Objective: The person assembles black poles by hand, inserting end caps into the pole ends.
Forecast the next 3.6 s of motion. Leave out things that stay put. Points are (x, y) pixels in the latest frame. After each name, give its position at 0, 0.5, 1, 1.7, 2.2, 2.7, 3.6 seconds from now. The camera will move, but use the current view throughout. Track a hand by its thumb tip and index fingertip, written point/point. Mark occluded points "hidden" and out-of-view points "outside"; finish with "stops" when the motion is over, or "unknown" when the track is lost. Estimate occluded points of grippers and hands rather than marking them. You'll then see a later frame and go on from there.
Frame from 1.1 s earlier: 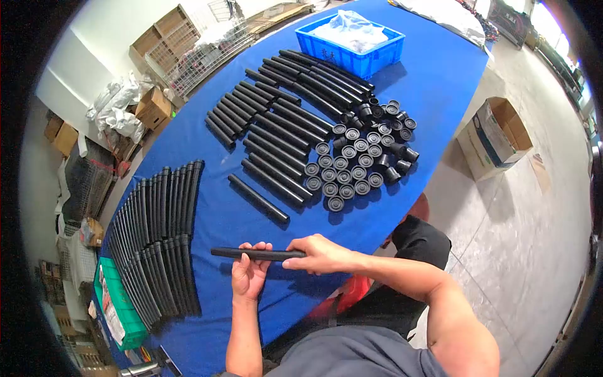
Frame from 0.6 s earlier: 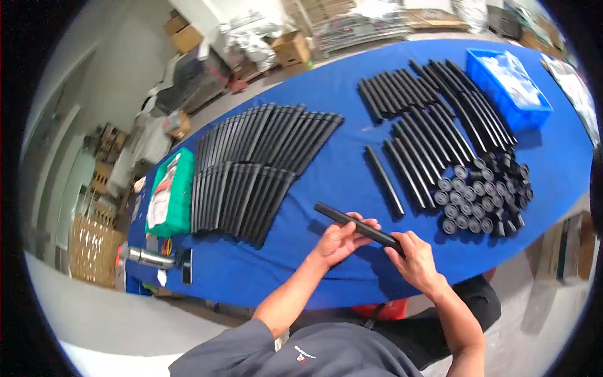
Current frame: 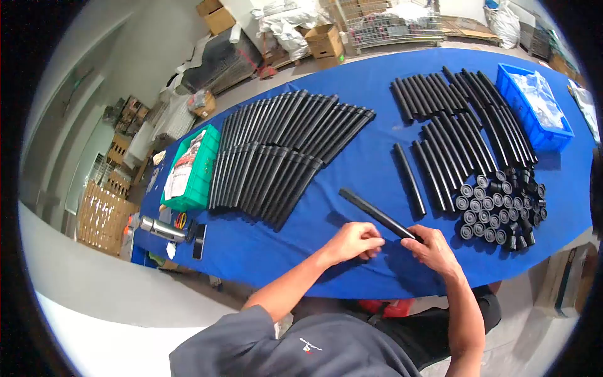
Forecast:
black pole with end cap: (382, 218) (365, 233) (362, 138) (358, 135) (355, 141) stops
plain black pole: (410, 179) (410, 179) (410, 179) (410, 179) (410, 179) (393, 185) (385, 195)
left hand: (382, 243)/(382, 237) (360, 242)/(370, 227) (365, 146)/(358, 137) (362, 144)/(354, 131) (396, 180)/(415, 168) (402, 191)/(398, 179) (394, 189)/(390, 187)
right hand: (404, 241)/(407, 239) (393, 249)/(401, 228) (402, 228)/(407, 211) (400, 236)/(403, 224) (387, 261)/(392, 254) (393, 256)/(398, 250) (529, 196)/(523, 157)

